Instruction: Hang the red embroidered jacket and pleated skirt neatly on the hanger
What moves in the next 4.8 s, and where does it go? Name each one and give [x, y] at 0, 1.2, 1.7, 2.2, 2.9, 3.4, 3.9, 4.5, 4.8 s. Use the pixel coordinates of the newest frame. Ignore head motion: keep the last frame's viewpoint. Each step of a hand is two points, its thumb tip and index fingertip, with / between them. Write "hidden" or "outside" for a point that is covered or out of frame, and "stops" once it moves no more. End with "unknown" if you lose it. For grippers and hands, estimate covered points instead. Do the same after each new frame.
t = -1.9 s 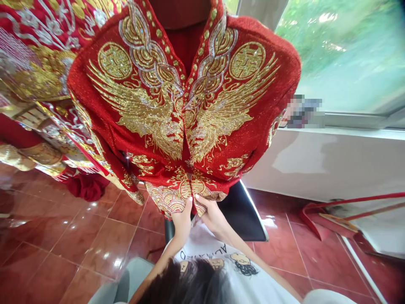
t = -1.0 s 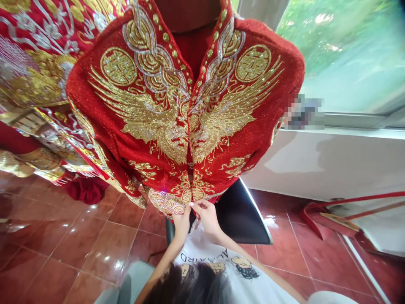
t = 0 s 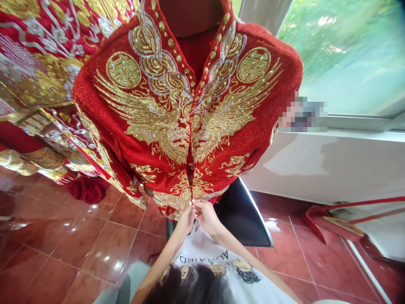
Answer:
red jacket with gold phoenix embroidery: [190, 133] [189, 138] [187, 140] [188, 140] [185, 146] [185, 149] [186, 147] [186, 143] [187, 144]
left hand: [193, 202]/[194, 209] [194, 203]/[191, 212] [191, 198]/[189, 198] [188, 197]/[187, 195] [187, 197]/[185, 195] [187, 196]/[184, 194] [176, 211]/[175, 200] [72, 65]/[92, 93] [70, 73]/[83, 81]
right hand: [192, 202]/[194, 204] [191, 202]/[194, 205] [188, 194]/[189, 193] [187, 184]/[188, 186] [185, 144]/[183, 143] [184, 100]/[181, 96] [299, 34]/[298, 16] [309, 10]/[285, 61] [300, 33]/[327, 9]

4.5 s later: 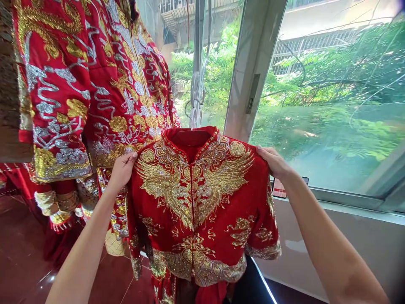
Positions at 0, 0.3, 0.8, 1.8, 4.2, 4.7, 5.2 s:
red pleated skirt: [202, 294] [202, 294] [202, 294] [202, 294] hidden [201, 215] [201, 223]
left hand: [138, 153]/[139, 162] [136, 156]/[138, 156] [154, 159]/[148, 146] [157, 161]/[152, 147] [151, 199]/[152, 198] [174, 187]/[175, 183] [183, 268]/[185, 280]
right hand: [255, 147]/[254, 160] [252, 156]/[263, 148] [185, 168]/[185, 166] [198, 246]/[206, 258] unknown

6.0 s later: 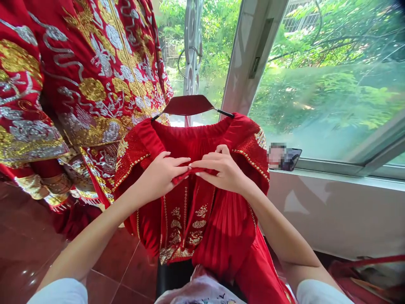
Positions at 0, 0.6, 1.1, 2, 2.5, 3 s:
red pleated skirt: [197, 207] [196, 203] [195, 198] [199, 200] stops
left hand: [184, 173]/[190, 173] [184, 179]/[172, 189] [188, 191]/[194, 183] [179, 184]/[175, 191] [186, 176]/[184, 182] [173, 175]/[171, 165]
right hand: [198, 169]/[194, 168] [213, 161]/[204, 152] [220, 204]/[212, 214] [185, 184]/[193, 180] [190, 184]/[205, 182] [217, 201]/[218, 205]

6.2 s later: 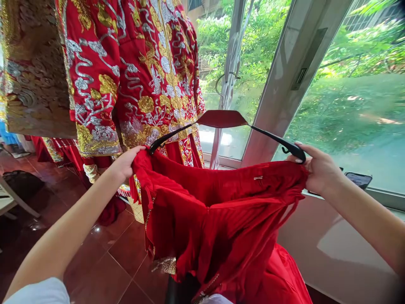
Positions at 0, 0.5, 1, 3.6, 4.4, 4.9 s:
red pleated skirt: [215, 224] [213, 218] [221, 214] [228, 206] [219, 209] [217, 214]

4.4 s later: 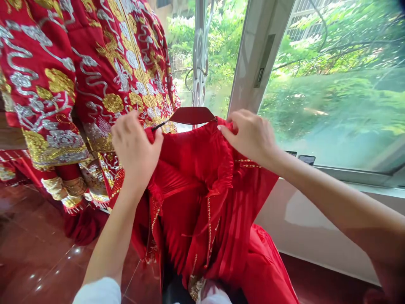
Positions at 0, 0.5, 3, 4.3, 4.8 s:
red pleated skirt: [199, 207] [199, 213] [209, 198] [206, 206] [204, 213]
left hand: [161, 130]/[148, 116] [158, 150]/[146, 153] unknown
right hand: [220, 127]/[224, 130] [191, 118]/[197, 117] [223, 122]/[232, 132] [229, 125]/[231, 130] [223, 119]/[231, 134]

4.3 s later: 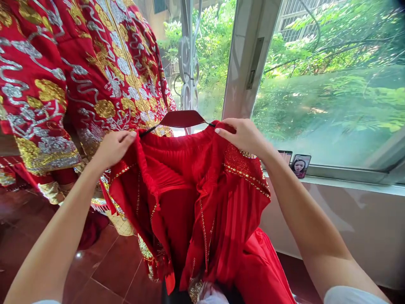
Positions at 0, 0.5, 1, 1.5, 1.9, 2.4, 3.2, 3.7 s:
red pleated skirt: [193, 207] [191, 214] [194, 212] [192, 209] [197, 209] [203, 203] [187, 204] [184, 207]
left hand: [136, 132]/[132, 143] [150, 138]/[142, 144] [160, 136]/[155, 119] [209, 122]/[202, 118] [215, 121]/[201, 122] [220, 119]/[208, 120] [213, 122]/[215, 119] [208, 128]/[211, 129]
right hand: [216, 128]/[219, 132] [210, 122]/[220, 136] [189, 199]/[184, 190] [213, 150]/[236, 124] [257, 126]/[244, 128] [274, 79]/[268, 88] [219, 146]/[217, 149] [242, 145]/[234, 143]

